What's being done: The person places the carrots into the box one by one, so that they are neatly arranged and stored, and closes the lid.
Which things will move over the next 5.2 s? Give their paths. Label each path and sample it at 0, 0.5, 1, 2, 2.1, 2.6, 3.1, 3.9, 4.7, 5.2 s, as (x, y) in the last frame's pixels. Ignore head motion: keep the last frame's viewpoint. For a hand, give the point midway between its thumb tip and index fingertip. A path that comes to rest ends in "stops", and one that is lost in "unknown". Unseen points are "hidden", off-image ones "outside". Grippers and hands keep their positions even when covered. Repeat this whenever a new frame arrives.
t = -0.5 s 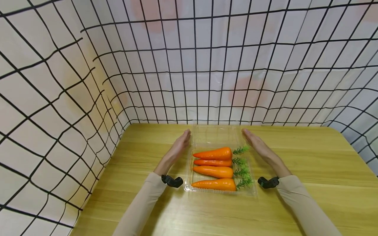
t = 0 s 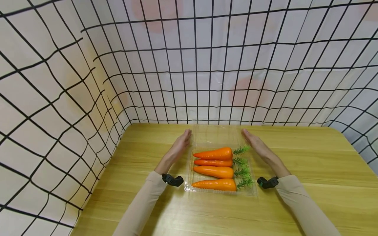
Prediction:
clear plastic clamshell box with hinged lid: (219, 157) (219, 153) (219, 150) (220, 153) (221, 154) (221, 160) (221, 166) stops
left hand: (191, 130) (190, 126) (189, 122) (187, 124) (187, 127) (186, 137) (189, 150) (192, 166) (193, 171) (193, 172)
right hand: (247, 129) (249, 125) (253, 121) (262, 127) (263, 129) (264, 141) (262, 153) (256, 170) (255, 175) (255, 175)

